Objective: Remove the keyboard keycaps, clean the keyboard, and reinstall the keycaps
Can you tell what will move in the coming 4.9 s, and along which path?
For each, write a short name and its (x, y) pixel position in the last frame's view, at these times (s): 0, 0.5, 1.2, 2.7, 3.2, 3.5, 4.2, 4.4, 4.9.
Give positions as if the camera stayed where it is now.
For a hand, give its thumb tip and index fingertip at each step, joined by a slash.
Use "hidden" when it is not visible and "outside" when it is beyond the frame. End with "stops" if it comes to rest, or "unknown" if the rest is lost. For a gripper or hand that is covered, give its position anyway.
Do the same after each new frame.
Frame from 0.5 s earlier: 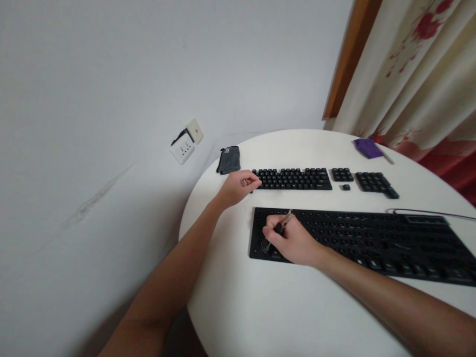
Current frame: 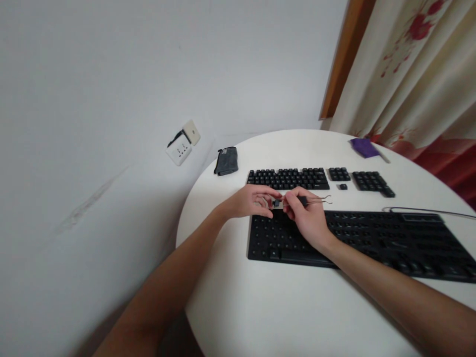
black Windows keycap: (276, 203) (276, 201) (273, 201) (254, 194) stops
left hand: (274, 216)/(281, 198) (277, 208)/(285, 193) (274, 206)/(288, 183) (259, 199)/(259, 192) (256, 198)/(255, 186) (255, 196)/(256, 181) (253, 195)/(255, 177) (247, 196)/(242, 186) (251, 198)/(241, 198)

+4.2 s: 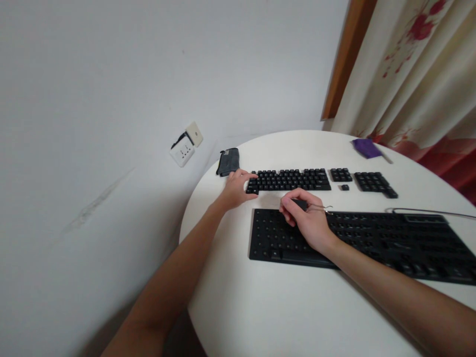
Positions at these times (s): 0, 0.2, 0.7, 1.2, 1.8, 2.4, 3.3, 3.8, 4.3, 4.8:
wire keycap puller: (301, 204) (300, 204) (301, 204) (300, 205) (300, 205) (299, 205) (295, 241) (282, 254) (286, 246) (321, 206)
black Alt keycap: (276, 254) (276, 254) (276, 254) (276, 254) (276, 254) (276, 254) (276, 254) (281, 238) (286, 223) (290, 209)
left hand: (255, 196)/(257, 178) (248, 196)/(243, 186) (252, 199)/(243, 198) (253, 197)/(243, 198) (251, 200)/(245, 197) (250, 198)/(244, 197) (277, 215)/(278, 214) (275, 219)/(280, 220) (274, 218)/(281, 219) (283, 200)/(287, 200)
right hand: (282, 198)/(284, 207) (282, 199)/(284, 207) (281, 199)/(284, 207) (281, 199)/(284, 208) (281, 199)/(284, 208) (281, 200)/(284, 208) (282, 244)/(290, 257) (273, 256)/(281, 268) (279, 251)/(283, 262) (302, 202)/(299, 212)

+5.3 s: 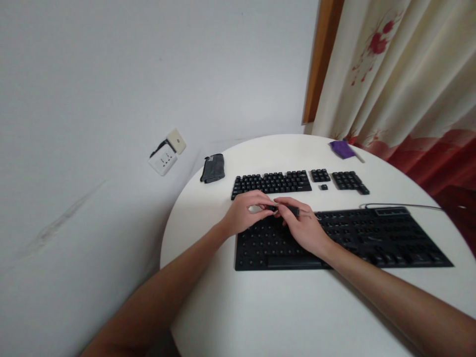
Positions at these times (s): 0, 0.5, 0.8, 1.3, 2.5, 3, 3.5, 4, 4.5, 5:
black Alt keycap: (272, 208) (273, 209) (260, 197) (240, 204) stops
left hand: (274, 213)/(277, 206) (271, 210)/(274, 205) (260, 199)/(261, 195) (249, 195)/(247, 194) (236, 199)/(229, 203) (236, 197)/(229, 203) (235, 196)/(229, 202) stops

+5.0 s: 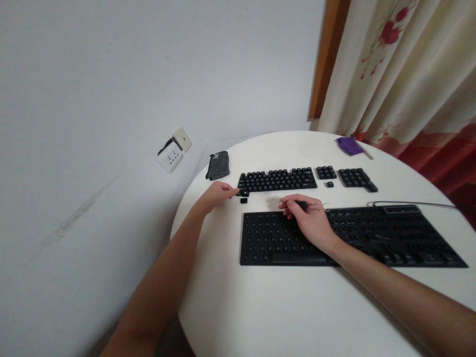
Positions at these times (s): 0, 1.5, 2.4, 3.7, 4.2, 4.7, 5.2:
wire keycap puller: (301, 205) (301, 207) (266, 200) (251, 191) (253, 192) (258, 190) (256, 197)
left hand: (241, 190)/(234, 198) (243, 189)/(235, 197) (240, 191)/(234, 196) (238, 192)/(237, 199) (241, 194)/(242, 189) (234, 199)/(234, 196) (235, 202)/(232, 195)
right hand: (286, 200)/(281, 203) (285, 201)/(279, 205) (264, 201)/(255, 205) (242, 197)/(240, 193) (247, 196)/(244, 193) (252, 192)/(251, 194) (255, 198)/(256, 202)

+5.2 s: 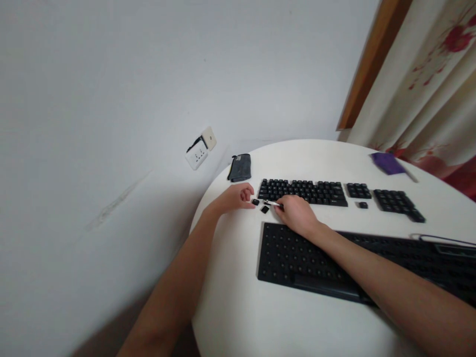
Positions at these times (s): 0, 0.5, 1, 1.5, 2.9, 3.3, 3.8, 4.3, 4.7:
wire keycap puller: (278, 205) (276, 206) (275, 207) (275, 208) (274, 212) (279, 200) (291, 190) (288, 194) (282, 202)
black Alt keycap: (265, 209) (265, 209) (265, 209) (265, 209) (265, 210) (269, 204) (276, 195) (275, 195) (273, 204)
left hand: (256, 208)/(253, 199) (259, 207)/(254, 204) (259, 206)/(255, 204) (260, 206)/(255, 204) (258, 203)/(250, 204) (261, 186)/(259, 190) (276, 199)/(278, 192) (269, 192)/(269, 191) (255, 186)/(248, 185)
right hand: (277, 207)/(277, 211) (277, 208)/(273, 211) (277, 209)/(274, 213) (276, 209)/(274, 213) (272, 213)/(263, 209) (271, 205)/(271, 207) (275, 188)/(282, 203) (277, 199)/(277, 198) (278, 207)/(280, 209)

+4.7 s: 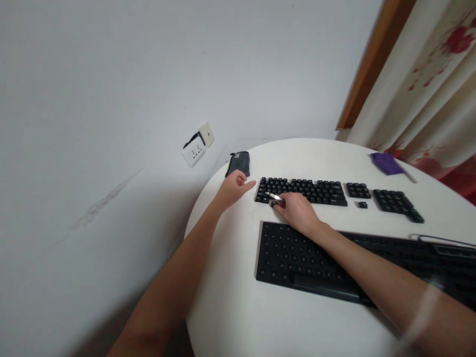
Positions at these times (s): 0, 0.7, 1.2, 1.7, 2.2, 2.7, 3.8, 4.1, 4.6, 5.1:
wire keycap puller: (280, 201) (280, 200) (280, 199) (279, 199) (298, 182) (368, 202) (364, 230) stops
long black spacebar keycap: (326, 286) (326, 286) (326, 286) (326, 286) (326, 286) (326, 286) (333, 287) (332, 287) (345, 292) (297, 198)
left hand: (254, 184)/(246, 184) (265, 206)/(251, 191) (265, 205)/(252, 190) (265, 205)/(252, 191) (255, 199)/(248, 192) (316, 252)/(310, 247) (331, 292)/(322, 283) (330, 292)/(321, 283) (339, 286)/(335, 279) (298, 200)/(300, 194)
right hand: (277, 206)/(279, 208) (276, 205)/(280, 209) (276, 205)/(279, 208) (276, 204)/(278, 208) (287, 178)/(288, 190) (359, 189)/(334, 201) (357, 218)/(339, 235) stops

